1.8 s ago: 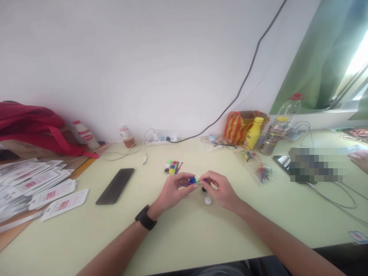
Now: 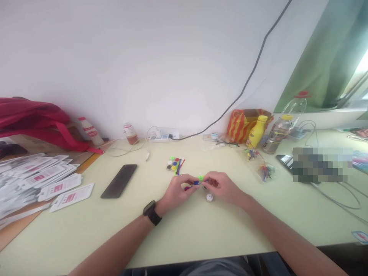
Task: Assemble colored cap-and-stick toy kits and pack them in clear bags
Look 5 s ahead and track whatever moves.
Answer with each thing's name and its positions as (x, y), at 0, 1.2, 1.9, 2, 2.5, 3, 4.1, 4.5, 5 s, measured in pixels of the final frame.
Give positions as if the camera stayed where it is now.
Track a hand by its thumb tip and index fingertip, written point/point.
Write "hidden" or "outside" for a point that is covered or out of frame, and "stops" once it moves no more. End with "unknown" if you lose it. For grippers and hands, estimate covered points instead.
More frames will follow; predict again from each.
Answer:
blue plastic cap: (196, 183) (199, 181) (199, 179) (199, 180) (196, 175) (199, 179) stops
blue plastic stick: (193, 186) (201, 183) (200, 181) (201, 180) (198, 175) (201, 180) stops
left hand: (200, 187)/(200, 182) (199, 184)/(198, 180) (199, 184)/(199, 179) (199, 183)/(198, 179) (195, 179)/(194, 174) (198, 182)/(198, 177) stops
right hand: (204, 184)/(204, 185) (209, 177)/(204, 162) (204, 184)/(198, 170) (204, 183)/(199, 171) (209, 169)/(206, 165) (204, 179)/(205, 174) (202, 182)/(207, 181) (207, 182)/(206, 162) (211, 175)/(221, 190)

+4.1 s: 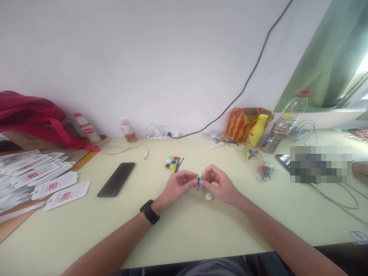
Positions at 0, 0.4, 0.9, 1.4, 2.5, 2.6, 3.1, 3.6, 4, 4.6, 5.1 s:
right hand: (201, 181)/(206, 180) (206, 181)/(206, 161) (211, 174)/(221, 189) (203, 184)/(201, 178) (203, 184)/(201, 177) (205, 183)/(201, 171) (203, 180)/(212, 187) (202, 182)/(204, 179) (206, 182)/(203, 178) (202, 183)/(204, 182) (205, 176)/(205, 163)

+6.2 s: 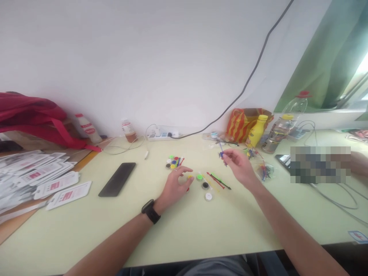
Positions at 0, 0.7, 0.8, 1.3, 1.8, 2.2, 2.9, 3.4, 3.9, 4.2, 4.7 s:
blue plastic cap: (221, 155) (228, 168) stops
blue plastic stick: (223, 155) (227, 166) (229, 167) stops
yellow plastic cap: (190, 178) (190, 178) (190, 178) hidden hidden hidden (189, 175) (194, 179) (194, 179) (197, 179) (198, 181)
yellow plastic stick: (214, 186) (214, 186) (214, 186) (214, 186) (209, 183) (211, 188) (210, 174) (212, 172) (208, 171) (200, 180) (196, 183)
black plastic cap: (205, 185) (205, 185) (205, 185) (205, 185) (200, 177) stops
red plastic stick: (216, 180) (216, 180) (216, 180) (211, 178) (207, 178) stops
left hand: (193, 177)/(193, 173) (192, 186)/(193, 177) (193, 185)/(194, 176) (206, 203)/(210, 183) (198, 191)/(203, 176) (194, 182)/(202, 179) (191, 182)/(194, 173) (197, 183)/(197, 179) (198, 182)/(196, 178) (201, 185)/(201, 179) (200, 186)/(204, 180)
right hand: (223, 155)/(223, 156) (230, 168)/(229, 168) (227, 168)/(226, 169) (214, 180)/(216, 184) (211, 180)/(211, 183) (210, 182)/(210, 184) (213, 177)/(214, 181) (212, 175)/(210, 180) (211, 171)/(208, 172) (203, 180)/(198, 176) (202, 183)/(201, 180)

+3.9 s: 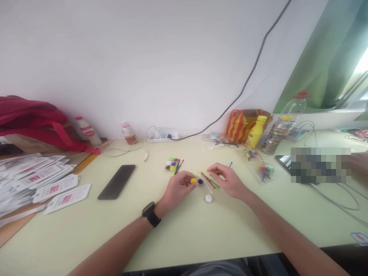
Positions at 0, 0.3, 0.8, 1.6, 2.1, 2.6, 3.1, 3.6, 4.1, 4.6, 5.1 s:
yellow plastic cap: (194, 181) (196, 181) (197, 183) (201, 187) (198, 180) (199, 182) (209, 169) (218, 165) (218, 166) (218, 168) (218, 170)
yellow plastic stick: (207, 172) (199, 182) (196, 185) (202, 188) (200, 183) (201, 186) (209, 172) (219, 166) (220, 167) (220, 168) (221, 170)
black plastic stick: hidden hidden hidden hidden hidden hidden hidden hidden (208, 171) (197, 177) (192, 184)
left hand: (198, 184)/(195, 180) (201, 187)/(200, 180) (200, 187)/(203, 182) (202, 190)/(204, 189) (198, 184)/(197, 179) (198, 185)/(196, 181) (199, 186)/(197, 176) (196, 190)/(201, 180) (197, 189)/(199, 186) (200, 186)/(196, 179) (199, 186)/(198, 182)
right hand: (211, 172)/(207, 174) (202, 182)/(197, 178) (202, 185)/(200, 182) (205, 176)/(203, 176) (207, 179)/(203, 164) (206, 177)/(206, 174) (208, 171)/(207, 174) (218, 167)/(215, 164) (214, 176)/(216, 180) (206, 175)/(204, 176) (203, 180)/(201, 180)

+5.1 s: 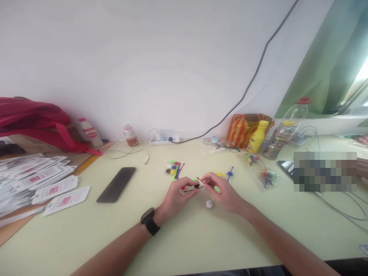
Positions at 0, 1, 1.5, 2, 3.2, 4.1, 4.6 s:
black plastic cap: (197, 186) (199, 186) (202, 186) (219, 178) hidden hidden hidden
black plastic stick: (193, 189) (201, 192) (202, 187) (217, 178) hidden hidden hidden
green plastic cap: (195, 182) hidden hidden (194, 184) (196, 184) (197, 191) (201, 191)
green plastic stick: (217, 189) (217, 189) (217, 189) (217, 189) (194, 186) (197, 191) (202, 192)
left hand: (200, 191)/(198, 187) (200, 191)/(196, 187) (200, 194)/(198, 183) (192, 190)/(196, 185) (201, 192)/(201, 183) (199, 195)/(203, 189) (202, 198)/(205, 193)
right hand: (204, 185)/(202, 185) (208, 182)/(217, 201) (203, 186)/(203, 187) (220, 180)/(221, 185) (205, 184)/(201, 186) (205, 186)/(202, 183) (206, 183)/(204, 180)

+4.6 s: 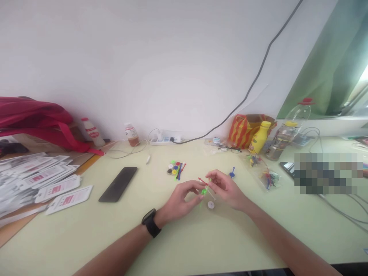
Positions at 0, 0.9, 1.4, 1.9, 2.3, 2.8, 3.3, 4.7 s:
green plastic cap: (204, 192) (203, 188) (204, 190) hidden hidden hidden (223, 177) (223, 177)
green plastic stick: (205, 192) (204, 189) (206, 195) (221, 178) stops
red plastic cap: hidden hidden hidden (188, 189) (193, 187) (195, 187) (195, 186) (200, 191)
red plastic stick: (207, 185) (207, 185) (207, 185) (207, 185) (207, 184) (206, 186) (205, 183) (201, 191)
left hand: (205, 198)/(207, 193) (203, 193)/(201, 189) (203, 196)/(203, 184) (188, 192)/(195, 183) (196, 191)/(195, 190) (200, 192)/(199, 189) (201, 192)/(200, 190) (204, 195)/(203, 193)
right hand: (209, 183)/(206, 180) (206, 184)/(212, 196) (206, 185)/(209, 191) (223, 183)/(223, 185) (210, 187)/(205, 188) (215, 182)/(212, 186) (209, 185)/(209, 190) (207, 187)/(203, 183)

